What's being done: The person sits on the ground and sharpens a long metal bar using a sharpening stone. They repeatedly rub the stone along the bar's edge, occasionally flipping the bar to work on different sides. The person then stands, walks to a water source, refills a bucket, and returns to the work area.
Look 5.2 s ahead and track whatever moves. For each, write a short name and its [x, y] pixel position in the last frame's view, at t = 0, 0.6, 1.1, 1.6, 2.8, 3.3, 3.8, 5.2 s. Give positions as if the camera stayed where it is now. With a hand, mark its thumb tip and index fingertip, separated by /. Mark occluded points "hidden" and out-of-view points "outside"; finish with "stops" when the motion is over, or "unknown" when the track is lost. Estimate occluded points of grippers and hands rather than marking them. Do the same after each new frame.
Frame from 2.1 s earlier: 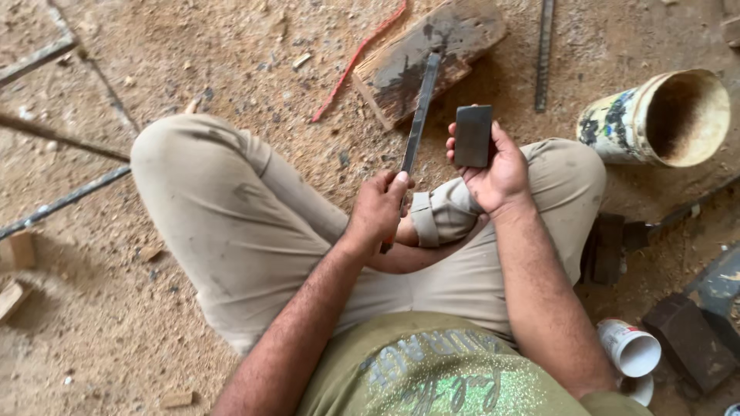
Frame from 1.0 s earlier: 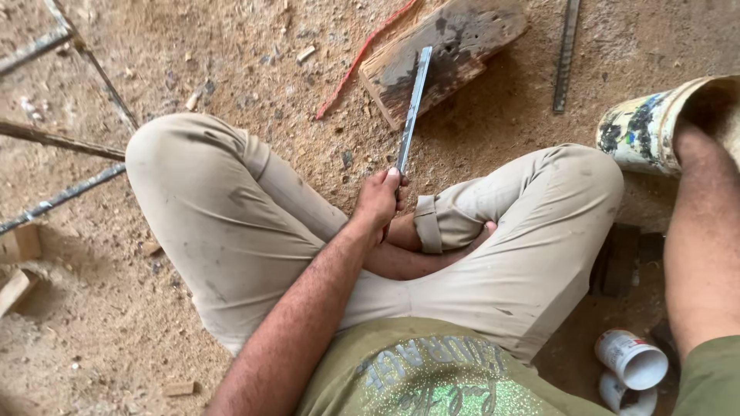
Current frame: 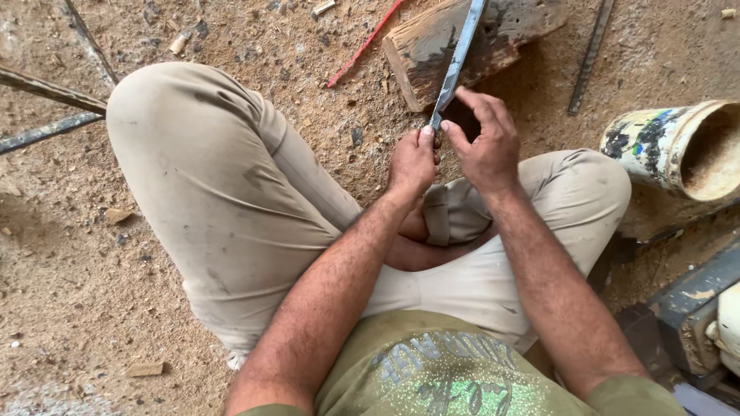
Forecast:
long metal bar: [449, 87] [441, 101] [444, 95] [447, 97] [443, 99] [441, 94] [441, 92] [447, 89]
dark sharpening stone: [460, 116] [473, 5] outside outside outside outside [471, 58] outside
right hand: [443, 126]/[459, 91] [465, 20]/outside [474, 5]/outside [480, 14]/outside outside [475, 16]/outside [456, 77]/[455, 63] [483, 4]/outside

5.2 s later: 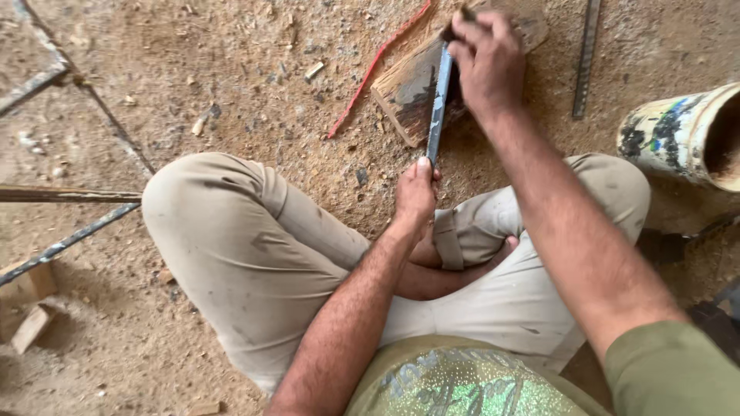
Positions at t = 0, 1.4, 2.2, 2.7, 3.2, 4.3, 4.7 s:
dark sharpening stone: [458, 24] [450, 137] [451, 64] [453, 119] [450, 145] [456, 93] [446, 25]
right hand: [453, 43]/[455, 23] [441, 145]/[436, 130] [447, 82]/[445, 69] [439, 135]/[436, 120] [442, 151]/[435, 136] [447, 110]/[450, 92] [441, 37]/[444, 16]

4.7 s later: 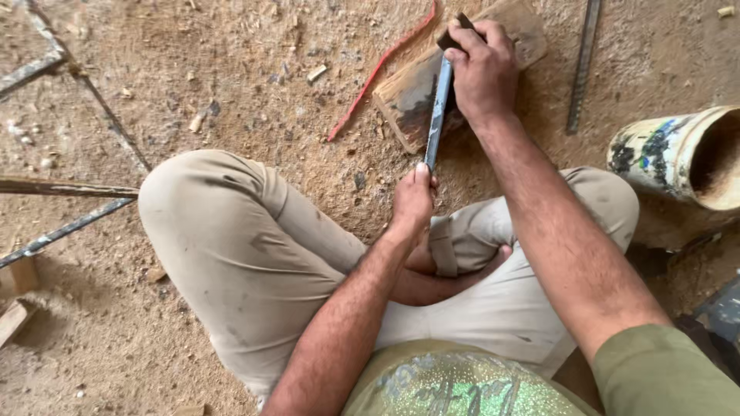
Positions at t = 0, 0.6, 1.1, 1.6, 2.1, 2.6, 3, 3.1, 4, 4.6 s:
long metal bar: [435, 131] [437, 130] [435, 136] [416, 108] [354, 168] [352, 177] [350, 177] [348, 178] [350, 174] [349, 172]
dark sharpening stone: [453, 31] [456, 38] [454, 50] [488, 82] [488, 82] [476, 75] [414, 131] [412, 130] [382, 148] [406, 127]
left hand: [423, 161]/[436, 179] [423, 170]/[438, 184] [424, 165]/[438, 184] [429, 160]/[441, 157] [309, 200]/[305, 183] [310, 218]/[302, 210] [319, 211]/[306, 211] stops
right hand: [447, 43]/[452, 23] [453, 56]/[456, 37] [454, 65]/[458, 48] [447, 103]/[444, 90] [388, 153]/[384, 155] [474, 99]/[491, 62] [422, 143]/[430, 102] [413, 147]/[419, 105] [392, 169]/[384, 132] [410, 145]/[409, 110]

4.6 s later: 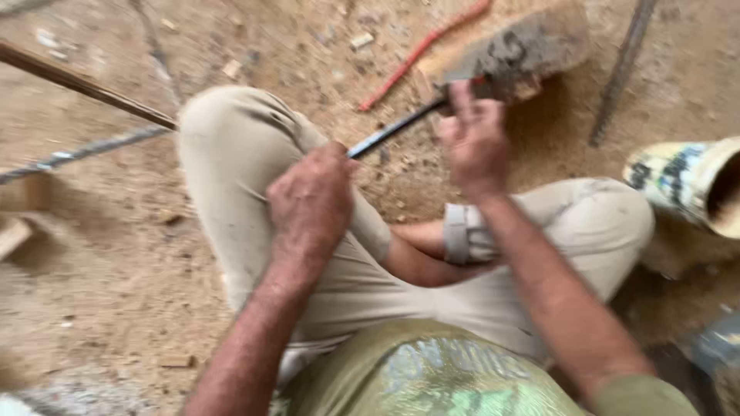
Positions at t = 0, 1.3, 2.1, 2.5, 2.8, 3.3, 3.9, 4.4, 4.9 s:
long metal bar: [391, 129] [390, 127] [402, 132] [413, 132] [442, 147] [460, 159] [470, 130] stops
dark sharpening stone: [451, 97] [441, 93] [505, 89] [537, 125] [528, 140] [496, 148] [481, 124] [508, 44] [508, 40]
left hand: [356, 164]/[340, 166] [352, 161]/[337, 158] [363, 166]/[350, 159] [366, 170]/[351, 161] [400, 195]/[402, 188] [442, 217]/[439, 207] [458, 174]/[450, 174] [463, 172]/[451, 174] [454, 175]/[446, 173]
right hand: [449, 118]/[457, 80] [440, 124]/[443, 86] [513, 97]/[509, 68] [563, 128]/[526, 112] [551, 143]/[535, 109] [485, 153]/[494, 125] [459, 142]/[468, 115] [499, 56]/[505, 39] [503, 53]/[508, 38]

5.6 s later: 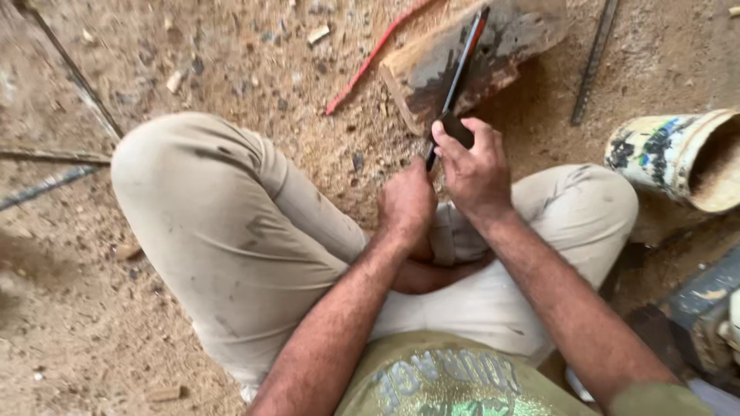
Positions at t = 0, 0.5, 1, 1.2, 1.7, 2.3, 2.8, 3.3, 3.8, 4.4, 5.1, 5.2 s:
dark sharpening stone: [456, 129] [456, 137] [465, 112] [498, 23] [498, 27] [499, 33] [499, 34] [496, 43] [493, 51] [450, 123] [477, 44] [496, 14]
left hand: [432, 173]/[423, 175] [430, 175]/[421, 173] [428, 174]/[419, 172] [425, 176]/[414, 174] [428, 176]/[417, 173] [422, 180]/[414, 174] [420, 176]/[411, 174] [422, 176]/[410, 173] [421, 176]/[409, 171] [416, 177]/[409, 171] [419, 169]/[408, 171] [422, 169]/[411, 170]
right hand: [445, 137]/[441, 119] [446, 138]/[444, 122] [450, 117]/[450, 101] [479, 43]/[485, 18] [476, 48]/[479, 31] [478, 51]/[478, 34] [473, 51]/[475, 35] [470, 56]/[474, 42] [471, 63]/[472, 49] [446, 122]/[451, 111] [461, 56]/[461, 38] [474, 38]/[477, 18]

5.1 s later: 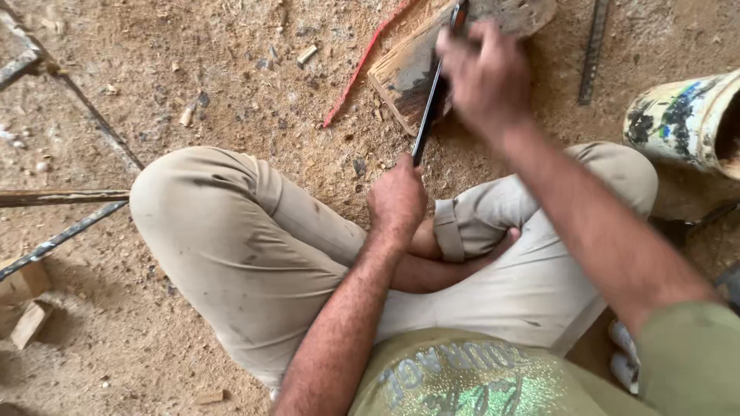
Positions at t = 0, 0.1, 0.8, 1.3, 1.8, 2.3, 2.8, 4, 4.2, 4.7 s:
long metal bar: [431, 104] [436, 113] [436, 107] [434, 120] [438, 115] [431, 114] [434, 109] [432, 109] [426, 102] [425, 113]
dark sharpening stone: [461, 44] [476, 12] [459, 85] [473, 68] [447, 112] [478, 39] [483, 26] [473, 52] [449, 62] [448, 87]
left hand: [421, 172]/[412, 175] [424, 171]/[414, 174] [423, 171]/[416, 169] [432, 165]/[417, 167] [433, 143]/[434, 151] [423, 142]/[416, 145] [425, 138]/[416, 145] [425, 137]/[414, 139] [420, 134]/[417, 138] [415, 136]/[410, 141]
right hand: [447, 57]/[444, 40] [458, 38]/[458, 18] [443, 100]/[446, 87] [468, 77]/[471, 50] [439, 124]/[441, 95] [470, 62]/[477, 41] [481, 39]/[484, 18] [461, 69]/[462, 45] [446, 98]/[440, 72] [441, 100]/[436, 76]

